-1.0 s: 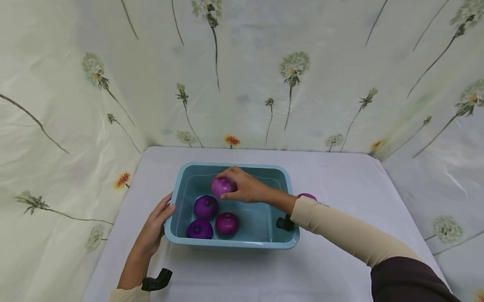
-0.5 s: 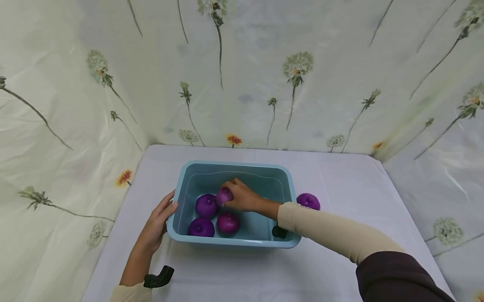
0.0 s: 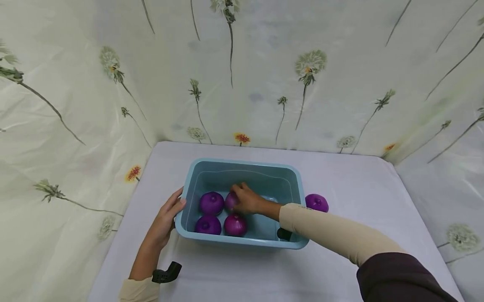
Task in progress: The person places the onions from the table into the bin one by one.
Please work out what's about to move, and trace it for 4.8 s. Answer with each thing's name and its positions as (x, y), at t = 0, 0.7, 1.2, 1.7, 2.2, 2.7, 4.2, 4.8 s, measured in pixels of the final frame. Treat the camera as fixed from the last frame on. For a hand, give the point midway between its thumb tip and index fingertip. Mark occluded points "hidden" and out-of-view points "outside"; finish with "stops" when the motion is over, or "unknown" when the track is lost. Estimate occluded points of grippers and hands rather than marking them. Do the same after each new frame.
deep purple onion: (316, 204) (316, 204) (316, 204) (316, 204) (316, 204) (316, 204) (334, 161) (277, 149)
right hand: (240, 198) (242, 200) (238, 181) (285, 140) (338, 155) (326, 195) (335, 162) (281, 150)

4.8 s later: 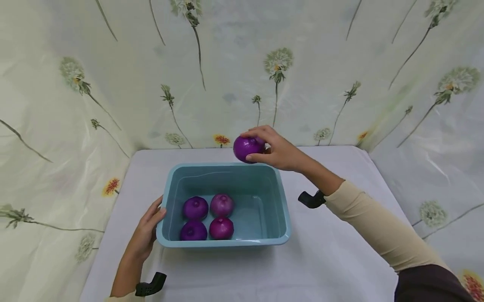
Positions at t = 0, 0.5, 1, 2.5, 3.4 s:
deep purple onion: (248, 148) (227, 183) (220, 202) (249, 231) (251, 230)
right hand: (254, 149) (233, 183) (226, 204) (255, 230) (259, 228)

